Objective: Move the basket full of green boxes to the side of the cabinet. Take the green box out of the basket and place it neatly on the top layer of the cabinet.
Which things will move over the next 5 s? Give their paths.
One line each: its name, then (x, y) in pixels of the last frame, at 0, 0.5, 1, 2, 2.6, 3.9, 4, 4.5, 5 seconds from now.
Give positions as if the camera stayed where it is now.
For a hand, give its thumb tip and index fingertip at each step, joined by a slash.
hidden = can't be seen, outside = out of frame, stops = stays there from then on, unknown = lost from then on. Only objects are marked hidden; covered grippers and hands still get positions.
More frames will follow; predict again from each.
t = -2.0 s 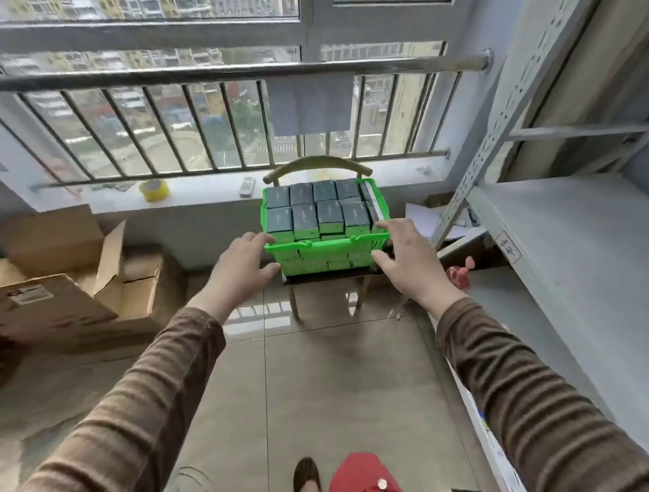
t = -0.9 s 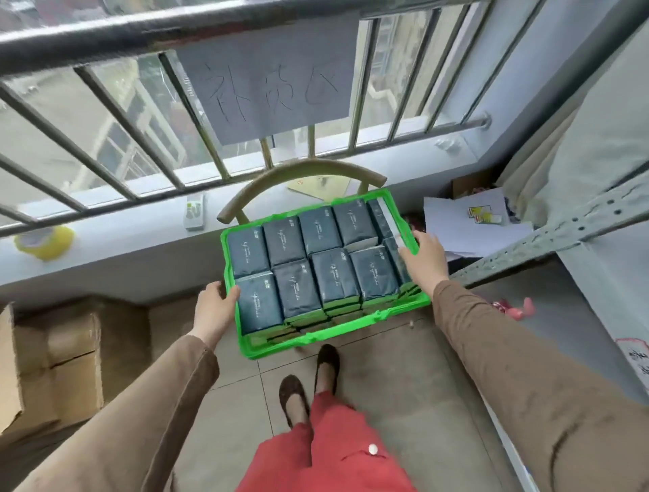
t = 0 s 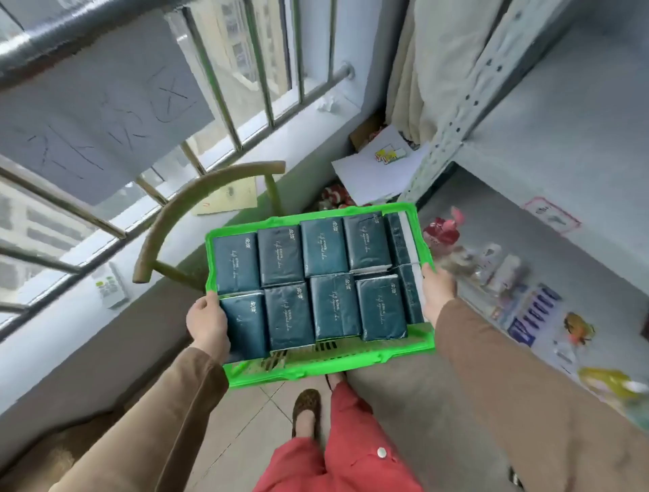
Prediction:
green plastic basket: (319, 294) (494, 419) outside outside outside outside stops
dark green box: (244, 326) (244, 326) (244, 326) (244, 326) (244, 326) outside outside outside outside
dark green box: (289, 315) (289, 315) (289, 315) (289, 315) (289, 315) outside outside outside outside
left hand: (213, 293)/(222, 302) (436, 340)/(439, 356) outside outside outside outside outside outside outside
right hand: (427, 265)/(424, 267) outside outside outside outside outside outside outside outside

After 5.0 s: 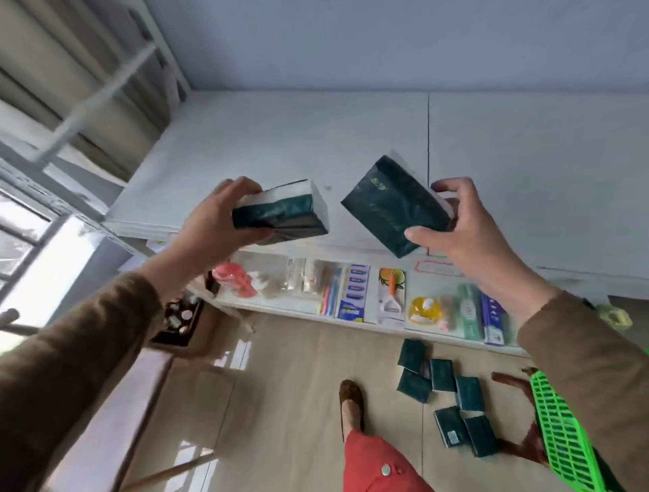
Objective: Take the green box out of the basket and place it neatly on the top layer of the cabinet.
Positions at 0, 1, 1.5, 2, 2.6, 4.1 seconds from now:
dark green box: (284, 212) (215, 83) (214, 77) (208, 70) stops
dark green box: (396, 204) (253, 82) (251, 78) (251, 72) stops
left hand: (270, 235)/(261, 200) (205, 86)/(200, 72) (200, 83)/(197, 60) (226, 96)/(226, 70) (436, 306)/(453, 281) outside
right hand: (405, 229)/(432, 189) (257, 85)/(271, 77) (259, 87)/(271, 78) (283, 110)/(291, 98) (500, 360)/(527, 348) outside

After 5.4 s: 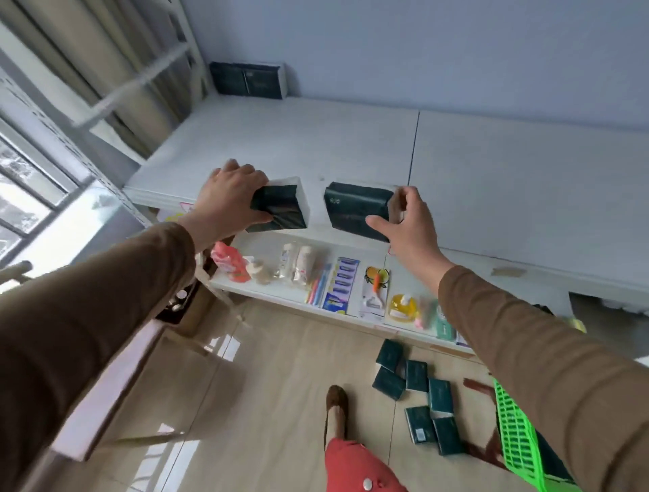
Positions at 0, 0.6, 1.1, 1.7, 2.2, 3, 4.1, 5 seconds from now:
dark green box: (279, 206) (213, 107) (221, 82) stops
dark green box: (361, 210) (261, 97) (247, 80) (251, 79) stops
dark green box: (549, 384) (549, 384) (549, 384) (549, 384) (549, 384) (549, 384) (557, 396) (520, 329)
dark green box: (594, 390) (594, 390) (594, 390) (594, 390) (594, 390) (594, 390) (595, 388) (610, 342)
left hand: (270, 215)/(264, 187) (210, 116)/(205, 96) (218, 90)/(217, 71) (221, 88)/(221, 69) (268, 106)/(276, 87) (501, 354)/(524, 332) (536, 386)/(561, 382) (490, 334)/(495, 303)
right hand: (367, 217)/(389, 201) (276, 111)/(291, 104) (262, 94)/(274, 91) (265, 97)/(277, 89) (307, 127)/(321, 116) (565, 411)/(598, 402) (574, 408)/(608, 404) (591, 356)/(627, 350)

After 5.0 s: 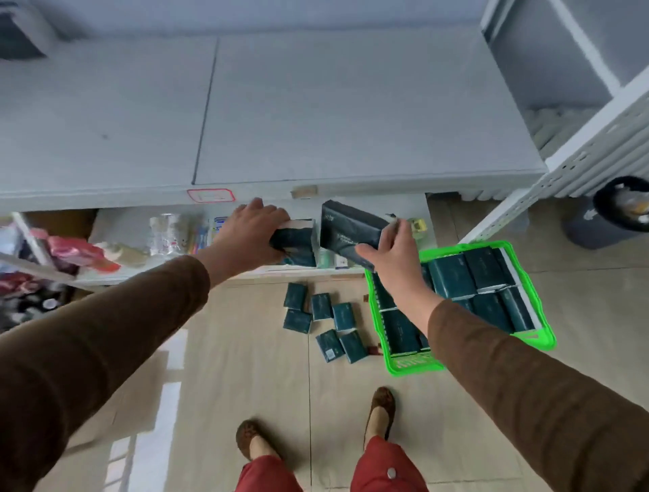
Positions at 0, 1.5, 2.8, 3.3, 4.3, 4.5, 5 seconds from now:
dark green box: (294, 242) outside outside stops
dark green box: (354, 232) outside outside stops
left hand: (283, 254)/(285, 225) outside (79, 99)/(91, 72) (284, 243)/(304, 219) (451, 276)/(473, 269) (446, 273)/(464, 268) (432, 278)/(441, 261)
right hand: (359, 248)/(382, 235) outside/(14, 45) (123, 124)/(138, 106) (322, 282)/(340, 267) (484, 271)/(496, 293) (478, 267)/(488, 289) (479, 272)/(484, 280)

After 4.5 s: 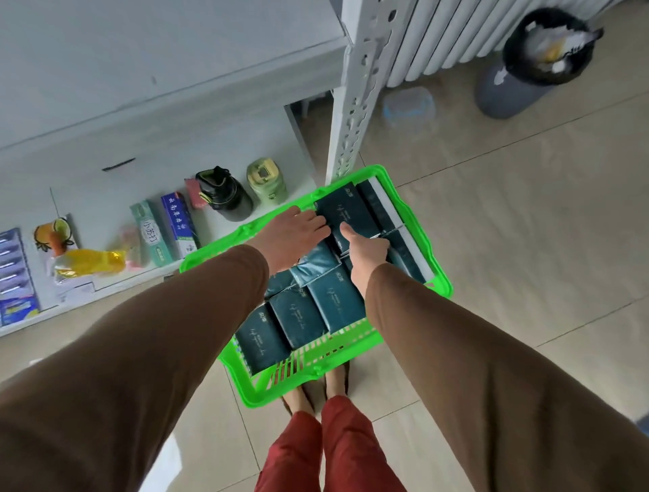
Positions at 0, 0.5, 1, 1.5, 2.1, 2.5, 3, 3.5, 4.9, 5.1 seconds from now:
dark green box: (309, 256) (287, 260) outside hidden outside outside outside outside stops
dark green box: (347, 213) (336, 219) outside hidden outside outside outside outside stops
left hand: (299, 244)/(324, 227) (268, 268)/(274, 239) outside unknown
right hand: (341, 221)/(367, 241) (335, 235)/(344, 246) outside unknown

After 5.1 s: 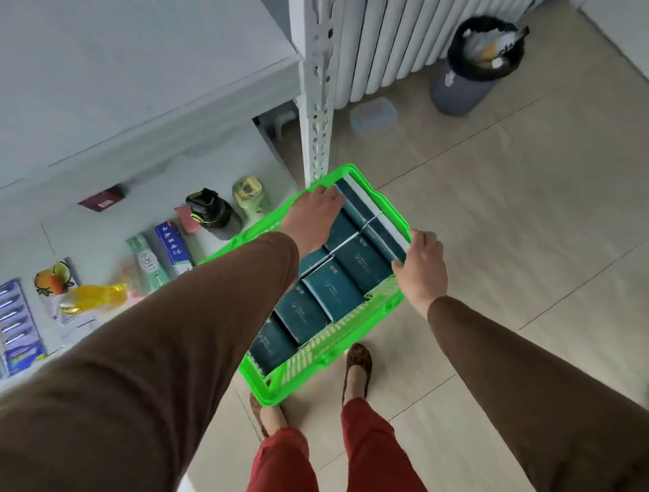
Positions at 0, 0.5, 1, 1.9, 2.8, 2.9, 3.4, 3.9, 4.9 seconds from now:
dark green box: (356, 200) (356, 207) (283, 209) hidden outside outside hidden hidden hidden
dark green box: (388, 238) (380, 239) (355, 228) hidden outside outside hidden hidden hidden
left hand: (318, 222)/(338, 199) (338, 208)/(362, 195) (271, 232)/(265, 197) unknown
right hand: (401, 263)/(412, 240) (383, 266)/(396, 243) (357, 242)/(372, 218) unknown

